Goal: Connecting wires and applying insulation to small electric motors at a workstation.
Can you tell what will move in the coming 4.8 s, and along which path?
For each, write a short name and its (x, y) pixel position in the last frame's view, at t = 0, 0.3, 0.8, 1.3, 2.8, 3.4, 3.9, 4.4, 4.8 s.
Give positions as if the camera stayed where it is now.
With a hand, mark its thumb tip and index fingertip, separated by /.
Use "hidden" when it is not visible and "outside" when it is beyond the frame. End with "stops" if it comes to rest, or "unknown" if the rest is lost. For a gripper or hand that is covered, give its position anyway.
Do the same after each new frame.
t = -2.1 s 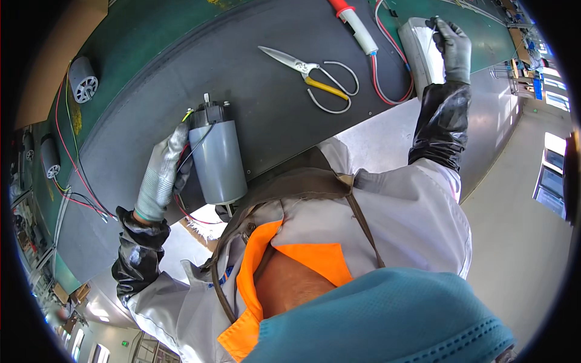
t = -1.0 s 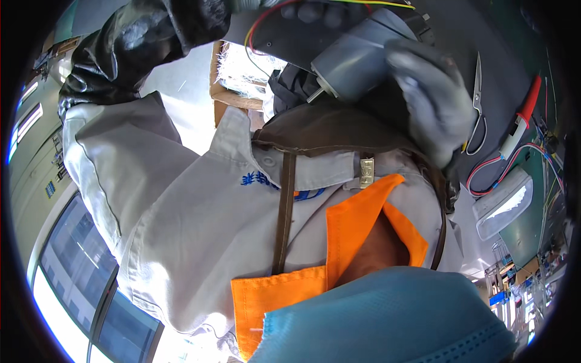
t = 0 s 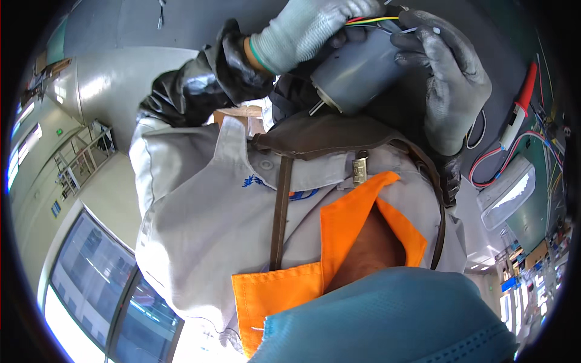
gray electric motor with wires: (361, 68) (374, 74) (381, 86) (388, 85) (383, 87) (386, 86) (386, 86) outside hidden
white zip tie: (410, 31) (423, 45) (443, 41) (435, 40) hidden (442, 68) (442, 68) hidden hidden
yellow-handled scissors: (478, 129) (478, 129) (478, 129) (478, 129) (478, 129) (470, 130) (482, 119) (492, 132) (492, 132)
left hand: (371, 2)/(371, 14) (391, 24)/(395, 15) (425, 40)/(434, 25) (410, 39)/(415, 21) (439, 73)/(453, 59) (445, 33)/(475, 33) (298, 29)/(356, 16) (411, 3)/outside outside
right hand: (428, 36)/(429, 13) (446, 35)/(446, 12) (451, 48)/(440, 30) (476, 45)/(474, 45) (473, 119)/(488, 105) (443, 149)/(460, 114) (469, 122)/(489, 107) outside (534, 139)/(534, 134)

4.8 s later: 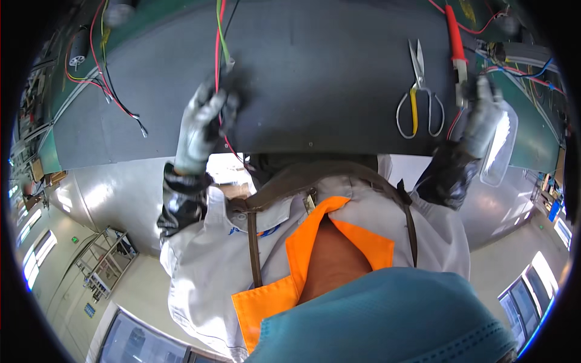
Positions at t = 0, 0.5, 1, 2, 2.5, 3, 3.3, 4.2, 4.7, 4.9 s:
red and white test probe: (458, 58) (458, 58) (458, 58) (458, 58) (458, 58) (458, 58) (451, 44) (462, 57) (449, 26) (420, 6)
blue test cable with clip: (525, 74) (423, 137) (454, 151) (449, 162) (441, 178) (454, 122) (431, 139) (540, 129) outside outside
left hand: (225, 95)/(235, 76) (277, 113)/(283, 113) (311, 42)/(329, 46) (318, 40)/(337, 39) (325, 45)/(341, 46) (310, 79)/(316, 60) (328, 83)/(336, 78) (307, 62)/(331, 67) (142, 111)/(129, 107) (145, 80)/(117, 71)
right hand: (481, 75)/(481, 70) (343, 123)/(337, 120) (389, 76)/(367, 48) (391, 84)/(386, 49) (379, 86)/(377, 46) (408, 68)/(419, 38) (449, 59)/(459, 42) (456, 80)/(462, 49) (415, 61)/(415, 58) outside

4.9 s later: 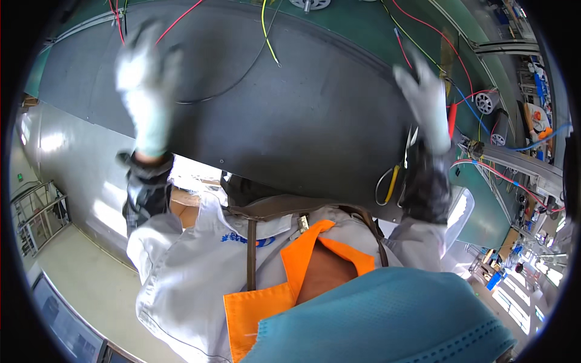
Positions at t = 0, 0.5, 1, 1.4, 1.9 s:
gray electric motor with wires: (375, 8) (347, 53) (312, 111) (294, 118) (293, 118)
left hand: (177, 52)/(162, 24) outside (318, 81)/(334, 48) (274, 80)/(276, 82) (277, 61)/(256, 87)
right hand: (394, 67)/(405, 47) outside (347, 123)/(338, 90) (223, 190)/(219, 180) (462, 205)/(460, 196)

